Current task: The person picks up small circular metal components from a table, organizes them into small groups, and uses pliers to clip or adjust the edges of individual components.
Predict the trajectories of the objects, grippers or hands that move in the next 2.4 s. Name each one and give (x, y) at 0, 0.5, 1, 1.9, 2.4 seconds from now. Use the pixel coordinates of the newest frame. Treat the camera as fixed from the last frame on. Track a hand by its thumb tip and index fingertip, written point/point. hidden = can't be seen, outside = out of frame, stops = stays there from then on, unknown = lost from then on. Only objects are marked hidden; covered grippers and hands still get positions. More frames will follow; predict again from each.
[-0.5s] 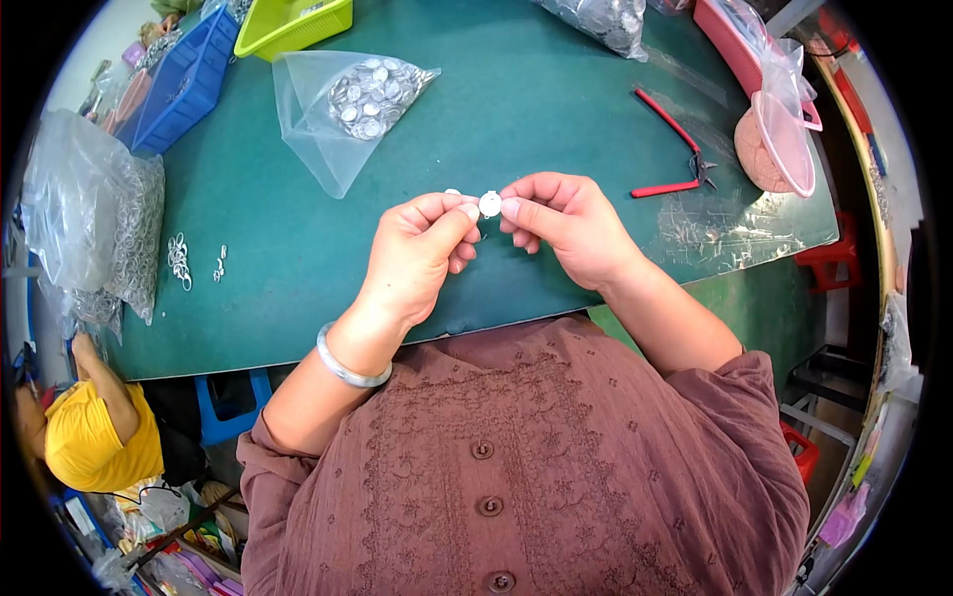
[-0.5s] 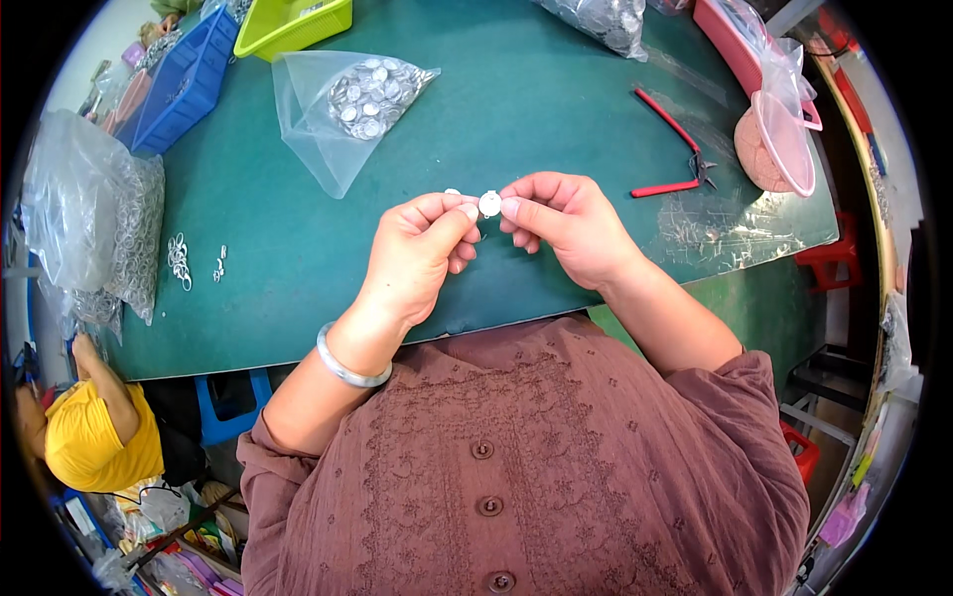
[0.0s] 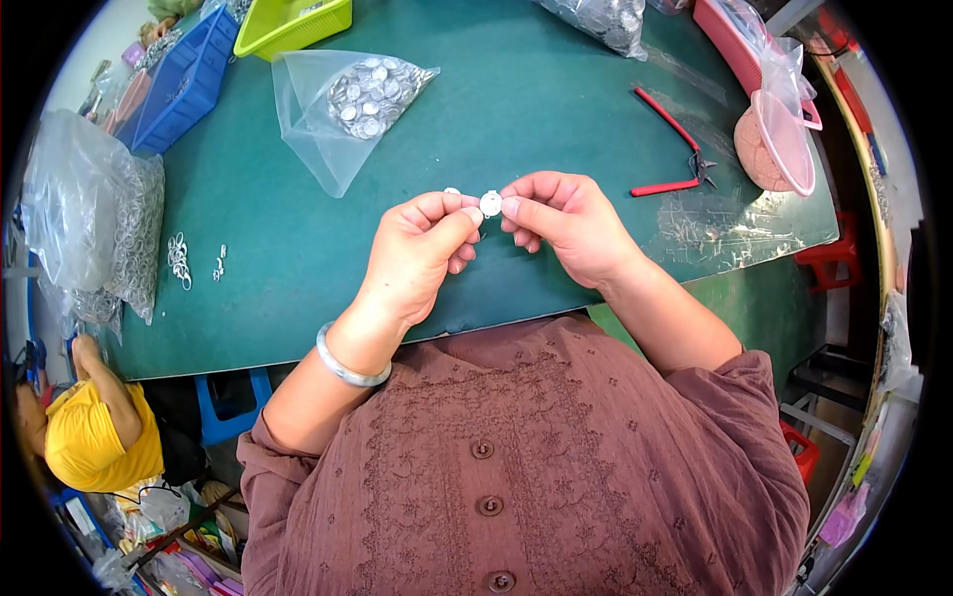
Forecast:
small round silver metal disc: (491, 203) (513, 183) (504, 177) (488, 165) (501, 169)
small round silver metal disc: (451, 191) (451, 191) (451, 191) (406, 218) (473, 188)
left hand: (474, 209)/(480, 210) (459, 205)/(465, 206) (394, 218)/(403, 213) (364, 196)/(414, 189) (403, 204)/(430, 195)
right hand: (508, 200)/(499, 205) (528, 182)/(519, 185) (539, 147)/(538, 140) (476, 170)/(470, 157) (472, 189)/(479, 190)

